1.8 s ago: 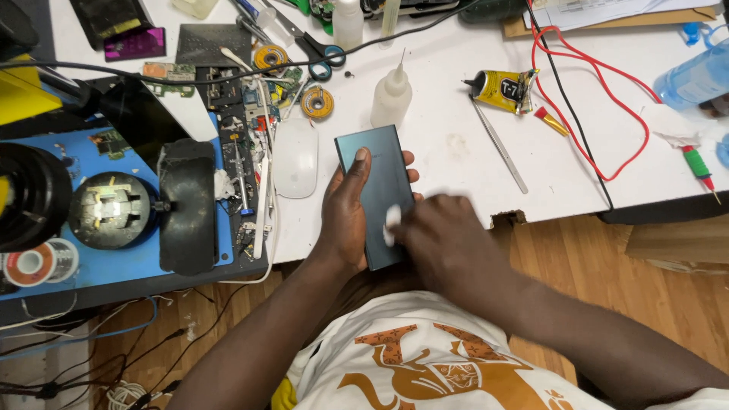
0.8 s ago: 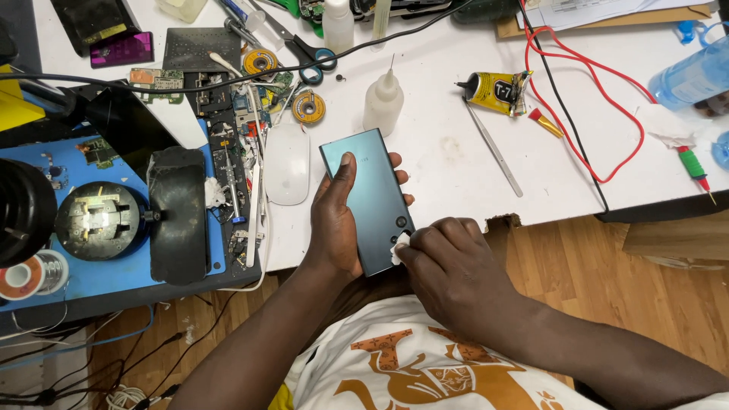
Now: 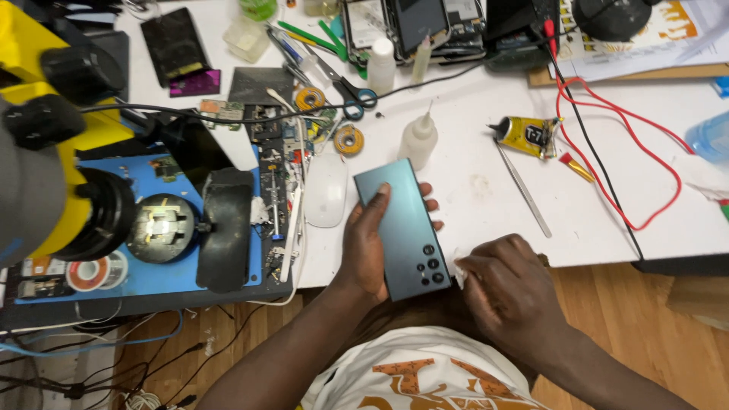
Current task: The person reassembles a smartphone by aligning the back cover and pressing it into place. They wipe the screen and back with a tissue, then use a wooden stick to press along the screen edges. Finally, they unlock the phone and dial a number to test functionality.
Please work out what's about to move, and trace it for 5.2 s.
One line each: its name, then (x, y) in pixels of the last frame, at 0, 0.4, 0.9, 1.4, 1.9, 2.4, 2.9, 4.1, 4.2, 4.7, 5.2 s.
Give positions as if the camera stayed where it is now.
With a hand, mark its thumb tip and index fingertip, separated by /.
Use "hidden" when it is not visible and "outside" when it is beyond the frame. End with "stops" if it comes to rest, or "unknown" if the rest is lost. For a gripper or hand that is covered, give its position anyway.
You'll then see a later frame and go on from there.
teal smartphone: (404, 229) (414, 256) (439, 239) (464, 227) (445, 217) stops
small white tissue wad: (460, 271) (459, 227) hidden hidden hidden hidden hidden hidden hidden hidden hidden
white tissue sheet: hidden hidden hidden hidden hidden hidden hidden (564, 267) (531, 236) (527, 203) (497, 220)
left hand: (388, 187)/(414, 179) (429, 213)/(434, 209) (479, 211)/(465, 185) (497, 212)/(473, 189) (499, 242)/(479, 187) (500, 241)/(489, 172) (531, 220)/(530, 157) (576, 244)/(580, 225) (549, 217)/(548, 178) (461, 203)/(523, 97) (496, 203)/(500, 180)
right hand: (467, 267)/(461, 263) (469, 224)/(463, 195) (512, 189)/(496, 171) (510, 209)/(506, 176) outside/(726, 55) outside unknown

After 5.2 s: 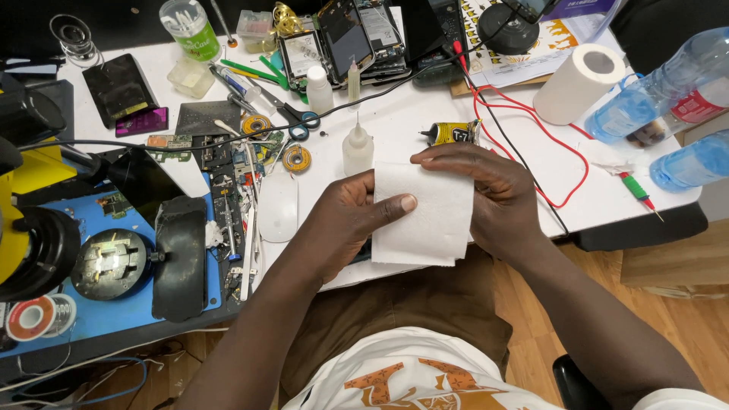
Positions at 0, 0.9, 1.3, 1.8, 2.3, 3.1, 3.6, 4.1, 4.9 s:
teal smartphone: (364, 249) (364, 249) (364, 249) (364, 249) (364, 249) (364, 249) (364, 249) (371, 206) (361, 216)
white tissue sheet: (423, 213) (408, 196) (440, 167) (427, 169) (424, 168) (446, 161) (467, 195) (456, 194) (436, 192)
needle-tip squeeze bottle: (358, 151) (358, 151) (358, 151) (334, 162) (331, 170) (340, 138) (346, 142) stops
left hand: (416, 197)/(423, 179) (382, 183)/(386, 164) (363, 167)/(329, 116) (317, 178)/(348, 141) (286, 190)/(339, 153) (354, 156)/(332, 118) (348, 223)/(296, 187) (335, 226)/(337, 206) (363, 228)/(356, 204)
right hand: (436, 181)/(429, 161) (454, 174)/(423, 142) (445, 152)/(431, 137) (424, 183)/(414, 144) (419, 190)/(406, 146) (447, 160)/(443, 129) (473, 186)/(464, 168) (464, 182)/(460, 167) (433, 199)/(424, 171)

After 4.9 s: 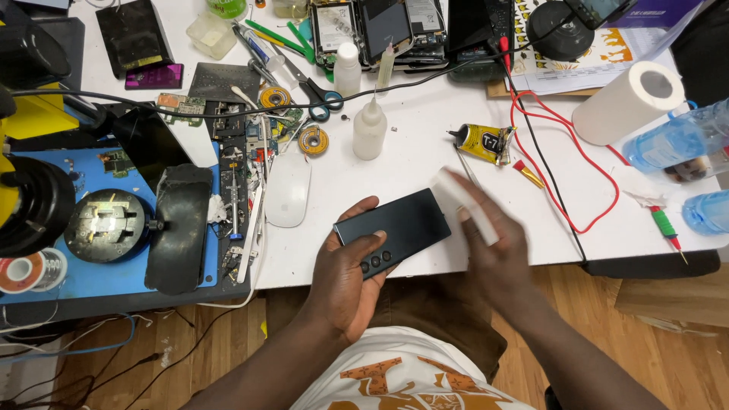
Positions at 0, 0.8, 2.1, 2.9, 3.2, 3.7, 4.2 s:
teal smartphone: (393, 233) (386, 234) (387, 231) (372, 238) (400, 233) (343, 236) (362, 245)
white tissue sheet: (465, 205) (368, 239) (339, 251) (373, 221) (369, 248) (405, 208) (429, 217)
left hand: (381, 232)/(375, 202) (320, 206)/(370, 198) (294, 206)/(363, 202) (334, 213)/(363, 199) (339, 216)/(373, 198) (317, 246)/(315, 204) (348, 261)/(352, 202)
right hand: (462, 213)/(454, 179) (358, 318)/(371, 213) (340, 312)/(333, 238) (362, 287)/(370, 198) (357, 309)/(368, 230) (392, 246)/(405, 186) (410, 243)/(370, 203)

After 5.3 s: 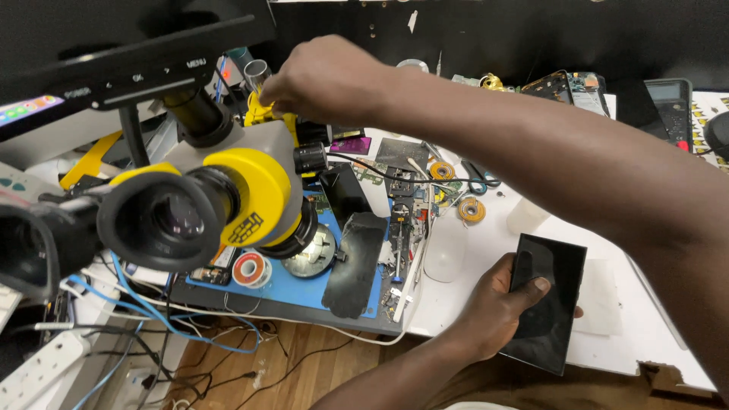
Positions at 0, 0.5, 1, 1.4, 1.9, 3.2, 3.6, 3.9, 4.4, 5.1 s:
teal smartphone: (544, 303) (527, 299) (531, 303) (574, 317) (597, 290) (654, 282) (588, 271) (595, 293) (593, 359) (613, 321)
yellow rubber band: hidden hidden (514, 63) (703, 256) outside (642, 287) (632, 243) (683, 267) (623, 295) (657, 268)
left hand: (549, 278)/(543, 276) (543, 276)/(558, 285) (548, 288)/(563, 283) (595, 292)/(596, 286) (619, 266)/(619, 257) (614, 308)/(644, 264) (609, 255)/(602, 212) (611, 259)/(612, 248) (642, 345)/(627, 332) (632, 284)/(641, 263)
right hand: (276, 110)/(263, 95) (249, 19)/(259, 43) (550, 28)/(545, 48) (707, 258)/(711, 225) outside (633, 304)/(661, 261) (690, 266)/(687, 245) outside (640, 293)/(657, 301) outside/(697, 320)

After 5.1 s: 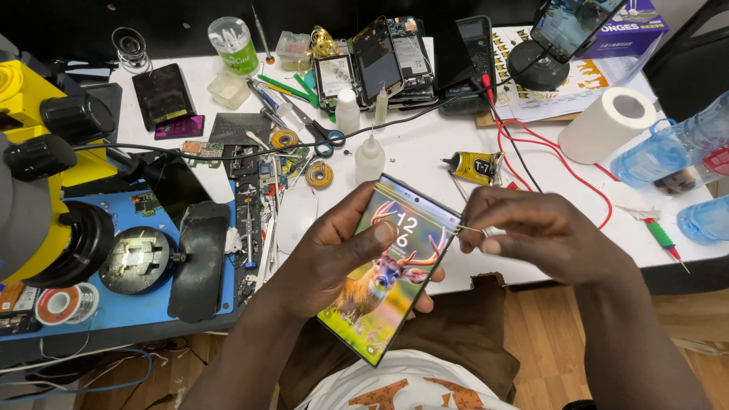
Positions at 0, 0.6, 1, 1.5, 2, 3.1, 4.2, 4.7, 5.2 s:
teal smartphone: (390, 270) (396, 290) (414, 261) (406, 252) (406, 275) (332, 229) (343, 229) stops
yellow rubber band: (424, 208) (421, 222) (430, 205) (413, 195) (415, 197) (304, 168) (325, 165) stops
left hand: (390, 233)/(415, 206) (430, 249)/(439, 237) (423, 222)/(429, 205) (413, 215)/(412, 197) (410, 226)/(427, 209) (303, 172)/(363, 180) (271, 172)/(361, 180) (268, 175)/(374, 200) (268, 175)/(369, 187)
right hand: (483, 246)/(464, 246) (433, 227)/(439, 234) (473, 190)/(477, 173) (534, 195)/(568, 184) (460, 200)/(448, 191) (404, 245)/(399, 202) (380, 321)/(376, 282) (362, 349)/(355, 305) (368, 340)/(363, 292)

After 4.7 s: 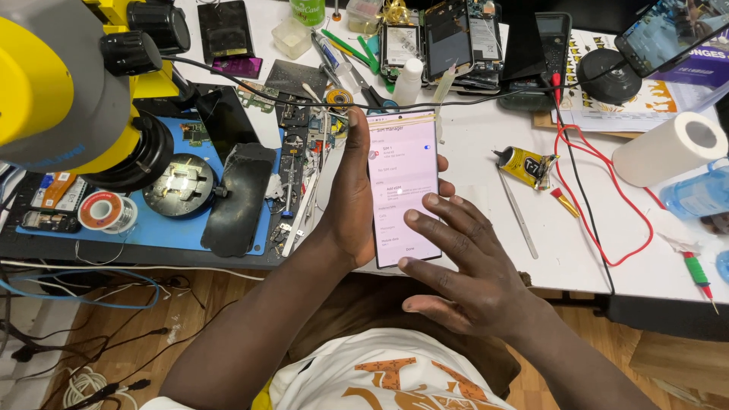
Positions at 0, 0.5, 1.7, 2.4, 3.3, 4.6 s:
teal smartphone: (404, 189) (406, 190) (406, 189) (406, 189) (409, 192) (420, 208)
yellow rubber band: (401, 121) (403, 121) (403, 120) (402, 120) (407, 125) (422, 140)
left hand: (347, 117)/(442, 165) (348, 117)/(439, 152) (350, 115)/(444, 168) (352, 112)/(443, 167) (358, 120)/(442, 150) (369, 135)/(461, 186)
right hand: (402, 308)/(403, 264) (409, 300)/(413, 254) (415, 302)/(419, 263) (416, 299)/(421, 263) (436, 316)/(433, 282) (417, 305)/(423, 254)

